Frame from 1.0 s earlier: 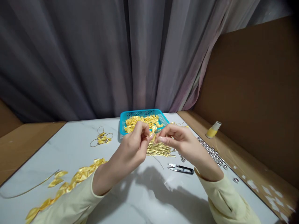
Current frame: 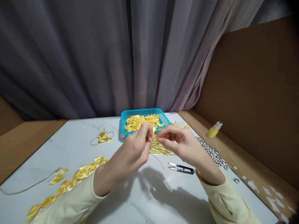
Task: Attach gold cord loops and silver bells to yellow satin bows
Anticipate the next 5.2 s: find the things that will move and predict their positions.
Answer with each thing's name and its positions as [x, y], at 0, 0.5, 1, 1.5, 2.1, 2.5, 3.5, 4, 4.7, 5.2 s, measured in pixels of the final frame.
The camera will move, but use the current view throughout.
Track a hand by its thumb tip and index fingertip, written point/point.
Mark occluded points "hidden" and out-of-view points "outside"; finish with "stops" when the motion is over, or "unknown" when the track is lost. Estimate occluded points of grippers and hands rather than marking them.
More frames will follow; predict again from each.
small yellow satin bow: [155, 134] [156, 133] [159, 136] [161, 140] [159, 134] [158, 133] [159, 138] [159, 137] [158, 134] [159, 135]
thin gold cord: [156, 136] [157, 129] [161, 134] [163, 138] [163, 135] [161, 137] [163, 137] [162, 138] [160, 128] [160, 128]
left hand: [146, 140]/[150, 141] [145, 145]/[152, 149] [144, 143]/[155, 152] [144, 145]/[155, 155] [151, 138]/[150, 139] [150, 139]/[151, 139] [153, 138]/[162, 135] [153, 139]/[161, 138] [154, 140]/[158, 132] [154, 139]/[159, 133]
right hand: [158, 139]/[157, 141] [162, 132]/[157, 134] [164, 136]/[165, 138] [166, 139]/[167, 140] [172, 139]/[169, 143] [169, 148]/[169, 154] [169, 140]/[169, 143] [165, 144]/[167, 144] [169, 132]/[162, 134] [168, 131]/[161, 133]

